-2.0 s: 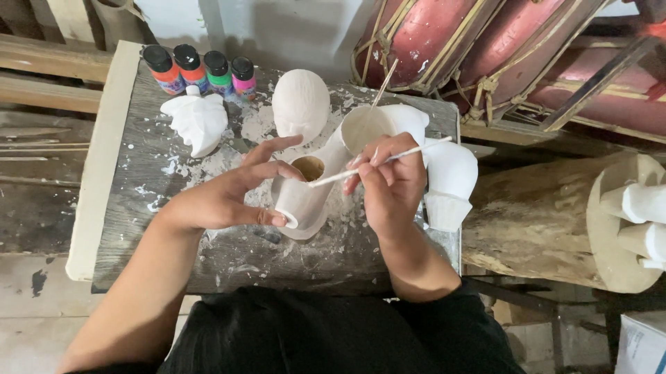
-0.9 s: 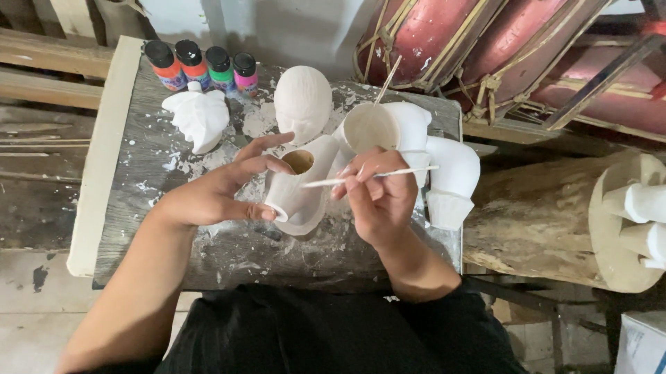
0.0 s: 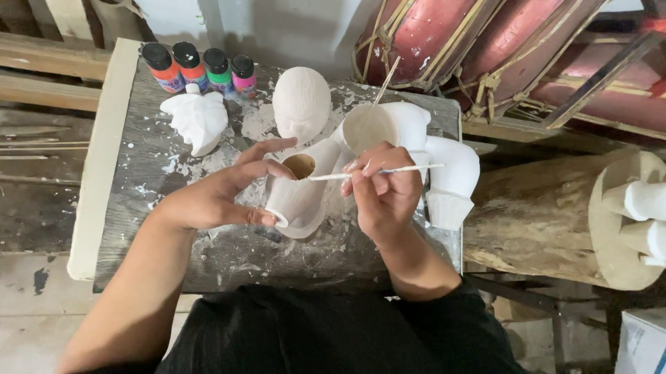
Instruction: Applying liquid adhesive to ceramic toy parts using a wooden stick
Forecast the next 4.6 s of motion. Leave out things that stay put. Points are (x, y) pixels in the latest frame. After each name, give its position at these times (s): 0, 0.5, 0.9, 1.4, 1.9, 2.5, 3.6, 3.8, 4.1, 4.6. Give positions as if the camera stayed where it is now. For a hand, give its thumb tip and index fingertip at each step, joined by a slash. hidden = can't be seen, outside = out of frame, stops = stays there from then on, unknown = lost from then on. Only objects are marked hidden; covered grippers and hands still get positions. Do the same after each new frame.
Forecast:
thin white-coated brush stick: (376, 171) (379, 178) (379, 166) (374, 179) (366, 185) (373, 166) (356, 210) (369, 186) (362, 188) (373, 176)
right hand: (357, 170)/(367, 179) (359, 181)/(368, 185) (360, 167)/(369, 175) (355, 184)/(364, 187) (346, 188)/(354, 192) (356, 162)/(361, 171) (328, 208)/(337, 218) (346, 182)/(351, 191) (338, 190)/(346, 197) (354, 178)/(360, 183)

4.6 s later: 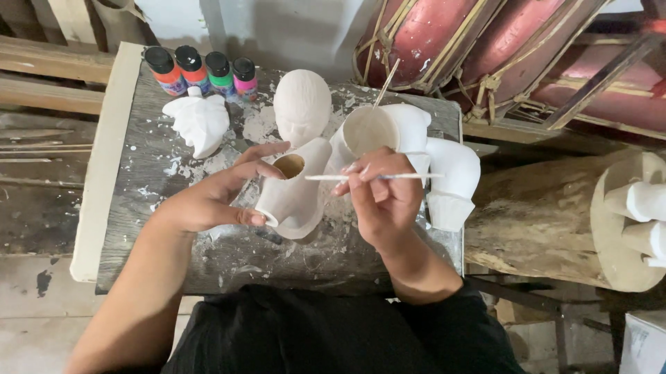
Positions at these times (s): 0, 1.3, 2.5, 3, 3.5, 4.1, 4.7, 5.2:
thin white-coated brush stick: (373, 177) (358, 189) (361, 184) (352, 189) (360, 173) (366, 173) (369, 158) (335, 159)
left hand: (266, 220)/(284, 184) (261, 217)/(278, 181) (267, 224)/(285, 187) (268, 229)/(286, 192) (264, 224)/(282, 187) (262, 225)/(282, 190) (262, 223)/(282, 188) (254, 212)/(272, 177)
right hand: (353, 179)/(360, 184) (336, 189)/(344, 197) (337, 186)/(346, 193) (327, 194)/(340, 199) (339, 175)/(347, 182) (343, 175)/(352, 183) (351, 161)/(359, 165) (325, 159)/(334, 155)

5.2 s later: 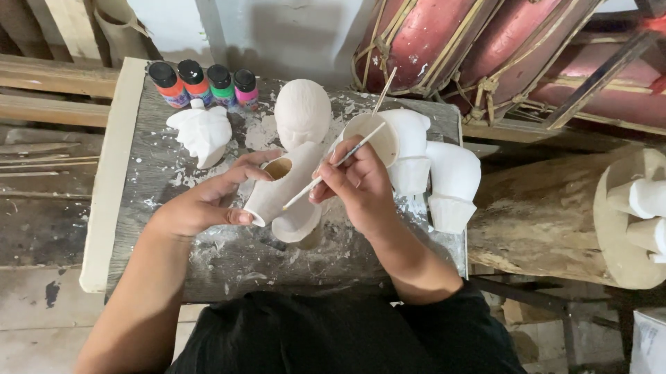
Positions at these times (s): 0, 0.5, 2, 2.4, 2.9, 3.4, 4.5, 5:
white hollow doll torso: (288, 190) (288, 190) (293, 196) (295, 200) (293, 199) (291, 195) (273, 187) (272, 193)
thin white-coated brush stick: (334, 166) (344, 181) (368, 134) (376, 137) (381, 146) (381, 144) (339, 163) (319, 198)
left hand: (256, 221)/(273, 186) (257, 222)/(274, 187) (263, 233)/(285, 197) (262, 236)/(284, 201) (262, 232)/(282, 199) (264, 231)/(286, 193) (241, 212)/(257, 177) (239, 220)/(258, 185)
right hand: (324, 167)/(333, 162) (328, 187)/(339, 184) (360, 139)/(364, 140) (369, 136)/(374, 138) (371, 149)/(374, 150) (372, 144)/(385, 152) (362, 144)/(356, 140) (316, 197)/(334, 191)

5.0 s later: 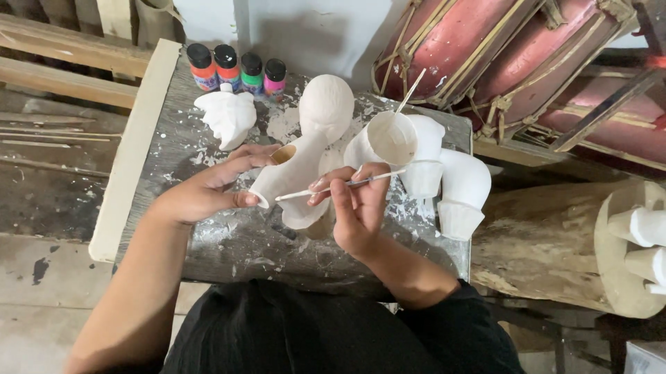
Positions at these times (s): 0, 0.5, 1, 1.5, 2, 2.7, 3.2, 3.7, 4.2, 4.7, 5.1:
thin white-coated brush stick: (340, 185) (348, 187) (352, 191) (348, 205) (351, 198) (368, 174) (363, 187) (360, 196) (369, 184) (378, 177) (363, 207)
right hand: (338, 184)/(355, 180) (345, 185)/(362, 183) (348, 190)/(365, 186) (337, 202)/(352, 201) (338, 196)/(353, 197) (363, 172)/(376, 172) (360, 184)/(374, 186) (347, 195)/(361, 192) (356, 179)/(367, 179) (368, 174)/(382, 175) (353, 203)/(365, 197)

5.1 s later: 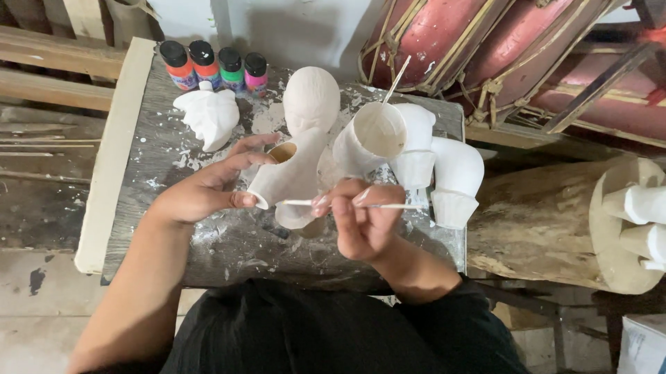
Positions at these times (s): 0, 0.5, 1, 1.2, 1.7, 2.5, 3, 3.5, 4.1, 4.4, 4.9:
thin white-coated brush stick: (351, 205) (339, 210) (348, 191) (343, 212) (343, 187) (360, 185) (348, 212) (343, 205) (361, 177) (354, 185) (362, 171)
right hand: (340, 200)/(353, 195) (321, 207)/(332, 208) (331, 188)/(338, 188) (324, 209)/(329, 211) (340, 189)/(355, 176) (341, 185)/(345, 182) (332, 213)/(331, 214) (325, 202)/(321, 207) (341, 174)/(342, 178) (340, 181)/(336, 187) (345, 168)/(347, 166)

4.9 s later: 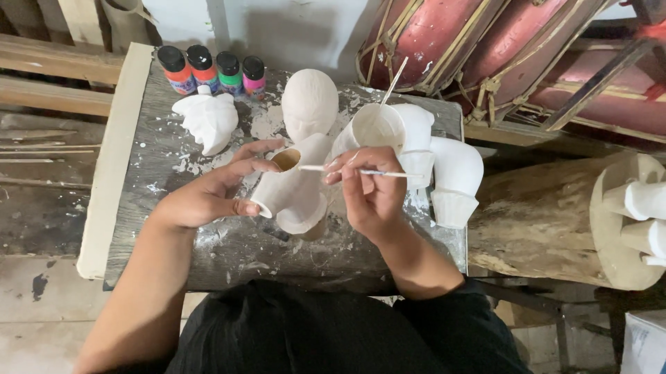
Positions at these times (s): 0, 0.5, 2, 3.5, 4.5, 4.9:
thin white-coated brush stick: (361, 171) (350, 179) (349, 192) (370, 168) (351, 186) (345, 188)
right hand: (345, 168)/(346, 167) (342, 179)/(345, 176) (331, 187)/(334, 182) (356, 161)/(356, 157) (331, 181)/(330, 179) (326, 184)/(322, 183)

